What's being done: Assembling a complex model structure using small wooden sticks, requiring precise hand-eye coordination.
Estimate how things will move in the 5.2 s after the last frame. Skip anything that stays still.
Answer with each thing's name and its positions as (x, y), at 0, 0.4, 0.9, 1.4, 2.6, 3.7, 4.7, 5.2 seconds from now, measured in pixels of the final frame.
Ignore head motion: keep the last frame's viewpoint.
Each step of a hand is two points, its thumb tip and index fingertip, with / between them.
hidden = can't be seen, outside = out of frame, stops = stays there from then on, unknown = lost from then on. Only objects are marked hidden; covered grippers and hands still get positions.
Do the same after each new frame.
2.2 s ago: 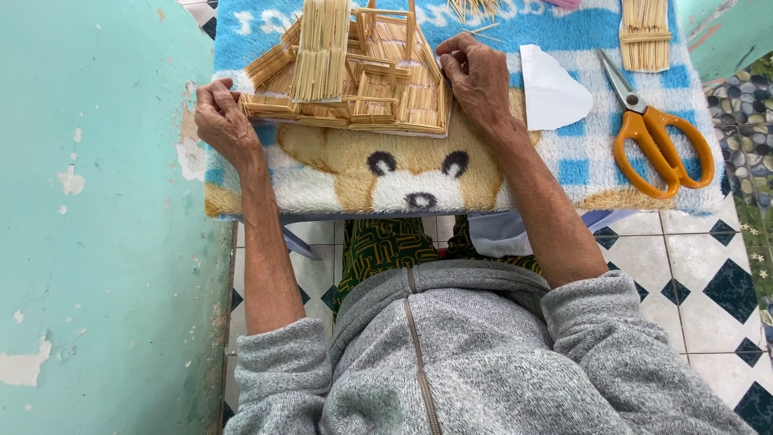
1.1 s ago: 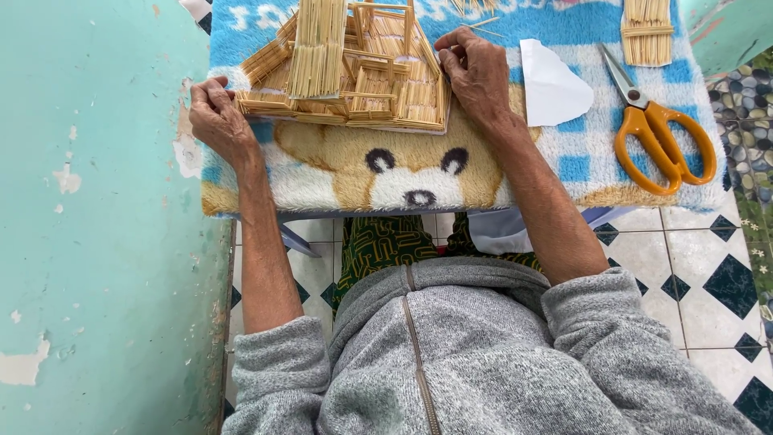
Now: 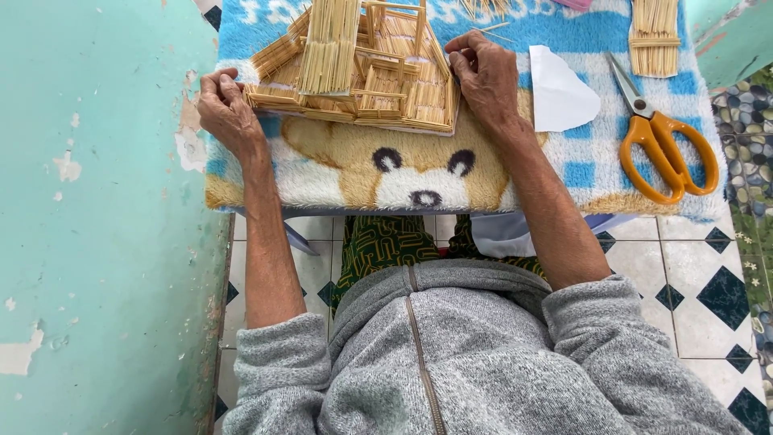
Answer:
right hand: (452, 54)/(447, 52) (453, 54)/(448, 52) (453, 55)/(447, 51) (454, 55)/(448, 50) (454, 54)/(448, 50) (455, 54)/(449, 48) outside outside

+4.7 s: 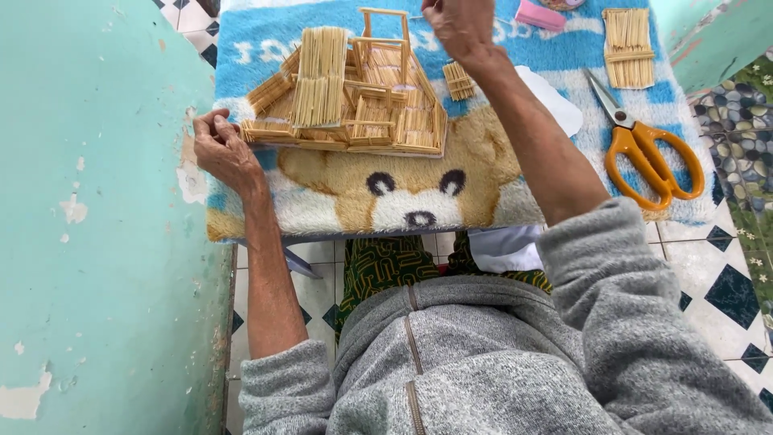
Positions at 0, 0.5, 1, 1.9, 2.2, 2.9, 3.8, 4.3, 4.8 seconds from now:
right hand: (424, 4)/(423, 5) (424, 25)/(426, 26) (445, 15)/(447, 15) (434, 53)/(432, 54) (437, 57)/(434, 57) (442, 78)/(453, 52) (461, 54)/(456, 46) (463, 55)/(462, 44) (434, 69)/(431, 69)

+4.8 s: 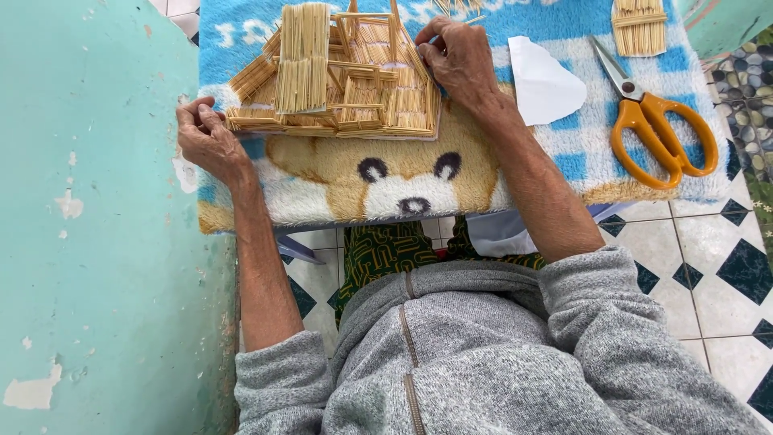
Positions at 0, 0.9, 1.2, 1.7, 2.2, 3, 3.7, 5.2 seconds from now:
small wooden stick fence panel: hidden hidden hidden (453, 47) (449, 47) (428, 40) (395, 108) (391, 121)
right hand: (424, 45)/(420, 45) (415, 48)/(417, 44) (425, 38)/(421, 36) (446, 38)/(467, 28) (447, 48)/(455, 38) (432, 33)/(440, 32) (417, 105)/(417, 105) (406, 116)/(413, 118)

